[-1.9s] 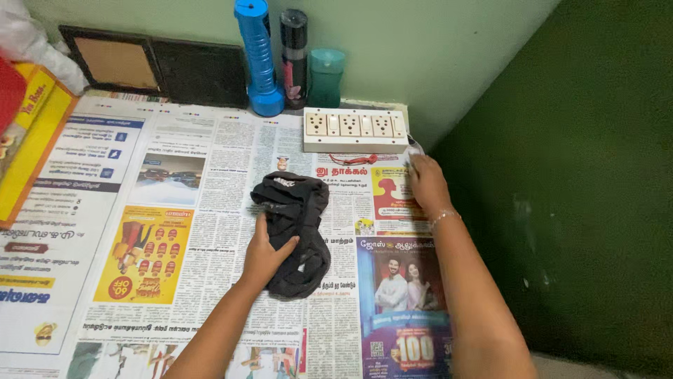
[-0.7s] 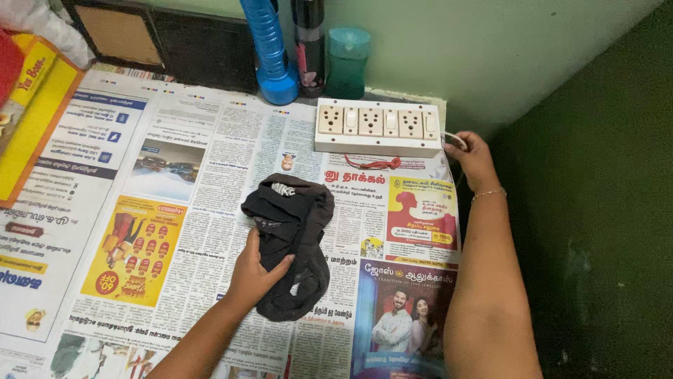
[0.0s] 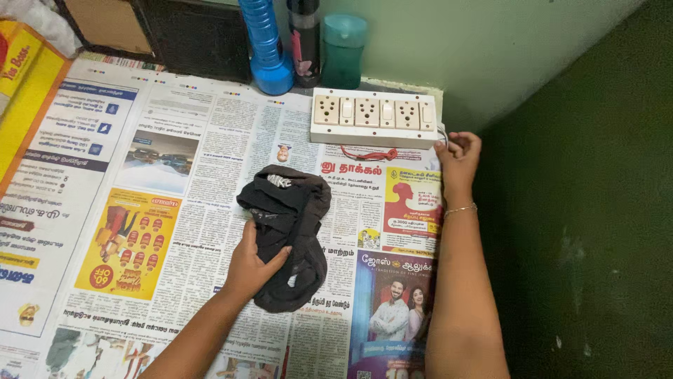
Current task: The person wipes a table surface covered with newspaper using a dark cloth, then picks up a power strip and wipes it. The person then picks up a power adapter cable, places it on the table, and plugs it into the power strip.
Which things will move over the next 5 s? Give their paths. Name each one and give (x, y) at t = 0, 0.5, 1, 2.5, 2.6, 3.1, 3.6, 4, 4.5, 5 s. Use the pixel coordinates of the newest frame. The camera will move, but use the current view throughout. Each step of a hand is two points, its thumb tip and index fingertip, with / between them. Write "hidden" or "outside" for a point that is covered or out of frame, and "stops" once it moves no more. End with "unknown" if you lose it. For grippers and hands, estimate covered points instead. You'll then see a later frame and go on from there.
dark Nike cloth: (288, 236) (291, 235) (342, 193) (346, 187) (346, 186) (342, 180) (336, 191) stops
left hand: (289, 249)/(266, 218) (295, 245)/(269, 211) (337, 225)/(339, 188) (336, 224)/(336, 188) (336, 224)/(335, 188) (334, 222)/(332, 189) (406, 338)/(421, 300) outside/(420, 326) outside/(421, 334) (414, 346)/(425, 311)
right hand: (437, 147)/(456, 134) (440, 139)/(459, 128) (438, 142)/(452, 131) (433, 159)/(441, 149) (426, 171)/(436, 163) (425, 282)/(421, 276) (426, 328)/(428, 310) (425, 304)/(432, 298) (432, 298)/(436, 294) (428, 333)/(434, 321)

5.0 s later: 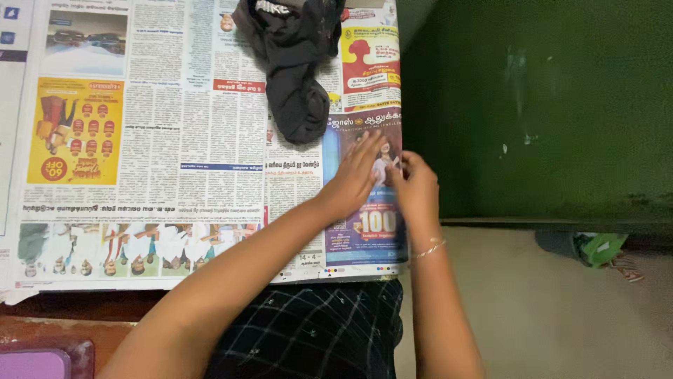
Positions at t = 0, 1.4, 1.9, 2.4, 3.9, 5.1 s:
left hand: (379, 175)/(386, 140) (401, 157)/(404, 151) (381, 115)/(393, 111) (331, 4)/outside outside (390, 9)/outside
right hand: (391, 167)/(397, 158) (396, 233)/(409, 220) (391, 140)/(398, 139) (384, 67)/(393, 65) outside (393, 19)/(397, 16)

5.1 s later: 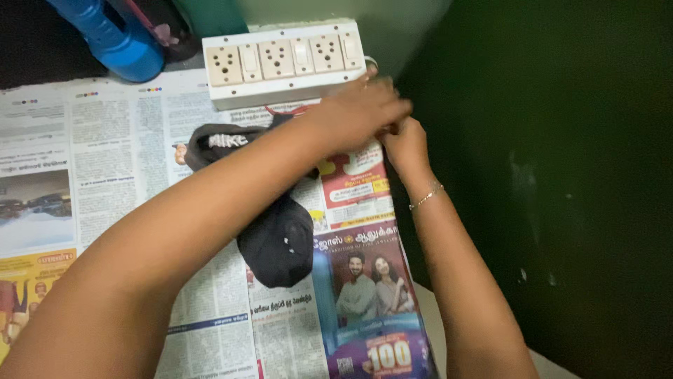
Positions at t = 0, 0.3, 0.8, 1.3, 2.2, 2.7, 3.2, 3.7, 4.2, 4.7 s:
left hand: (370, 123)/(397, 102) (375, 150)/(383, 146) (388, 203)/(394, 193) (405, 252)/(406, 217) (400, 249)/(401, 227) (418, 309)/(401, 293) (390, 268)/(381, 226) (378, 267)/(373, 225) (392, 279)/(368, 219) (362, 297)/(349, 254)
right hand: (376, 129)/(380, 122) (385, 187)/(385, 180) (391, 288)/(402, 272) (407, 321)/(414, 307) outside/(425, 356) outside/(415, 368) outside/(432, 370) (383, 263)/(397, 227) (355, 141)/(376, 114) (326, 189)/(335, 153)

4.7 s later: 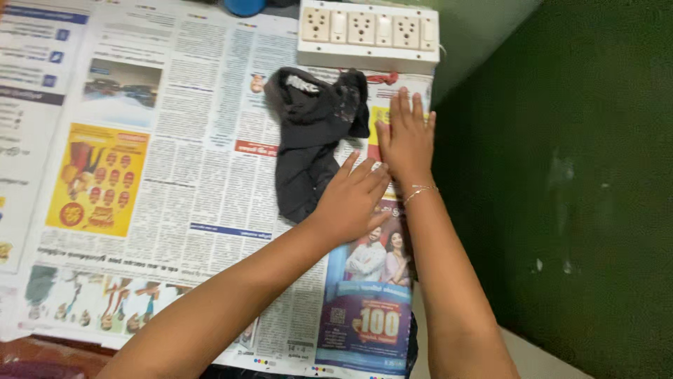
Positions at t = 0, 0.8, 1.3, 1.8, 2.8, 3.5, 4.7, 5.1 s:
dark Nike cloth: (312, 135) (312, 135) (291, 127) (342, 273) (201, 346) (289, 254) (225, 266) (225, 266)
left hand: (385, 218)/(384, 179) (363, 208)/(360, 171) (326, 205)/(319, 172) (331, 376)/(338, 337) outside/(149, 349) (159, 321)/(152, 310) (162, 297)/(141, 271) (163, 297)/(143, 271)
right hand: (379, 125)/(395, 96) (390, 126)/(415, 100) (391, 246)/(419, 214) (371, 330)/(395, 295) outside/(187, 363) (271, 317)/(280, 298) (349, 244)/(374, 224) (393, 255)/(398, 246)

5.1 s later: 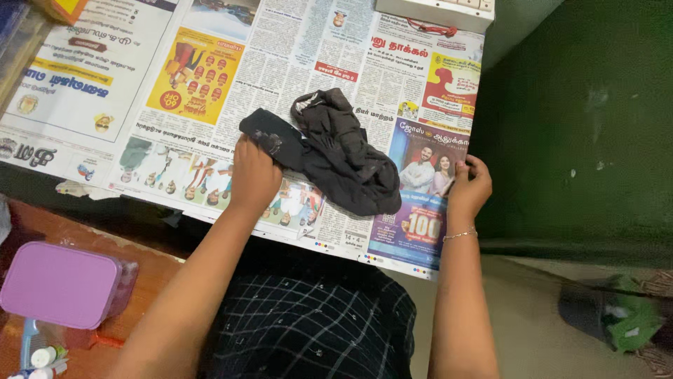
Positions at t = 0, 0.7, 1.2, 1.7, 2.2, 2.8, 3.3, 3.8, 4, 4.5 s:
dark Nike cloth: (328, 152) (328, 152) (328, 152) (328, 152) (328, 152) (321, 155) (198, 252) (163, 299) (134, 338) outside
left hand: (271, 164)/(262, 137) (346, 168)/(363, 155) (404, 192)/(430, 178) (399, 193)/(428, 179) (401, 195)/(424, 180) (376, 217)/(369, 198) (221, 263)/(205, 265) (93, 313)/(114, 307) outside/(21, 357) outside
right hand: (461, 164)/(465, 159) (449, 164)/(466, 160) (455, 78)/(470, 95) (458, 56)/(487, 60) (445, 163)/(461, 163) (429, 251)/(472, 242) (281, 257)/(300, 230) (148, 357)/(149, 290) outside/(93, 327) outside

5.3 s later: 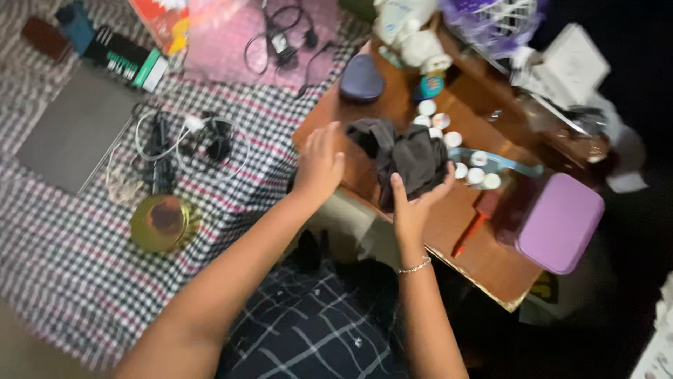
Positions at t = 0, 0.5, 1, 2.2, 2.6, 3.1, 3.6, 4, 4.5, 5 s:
dark Nike cloth: (406, 158) (376, 167) (364, 164) (465, 200) stops
black power adapter with cable: (280, 46) (280, 46) (280, 46) (280, 46) (280, 46) (280, 46) (280, 32) (279, 44) (233, 113) (153, 157)
left hand: (341, 155)/(334, 123) (344, 199)/(346, 177) (342, 191)/(328, 177) (305, 175)/(303, 171) (280, 156)/(276, 145) (250, 128)/(234, 101) (249, 125)/(242, 111) (250, 117)/(251, 110) (240, 108)/(248, 107) (150, 132)/(198, 131)
right hand: (393, 176)/(448, 160) (337, 197)/(360, 160) (331, 198)/(347, 161) (334, 180)/(336, 165) (335, 132)/(337, 120) (307, 81)/(320, 51) (285, 64)/(303, 34) (284, 72)/(295, 67) (257, 157)/(262, 119) (352, 63)/(358, 56)

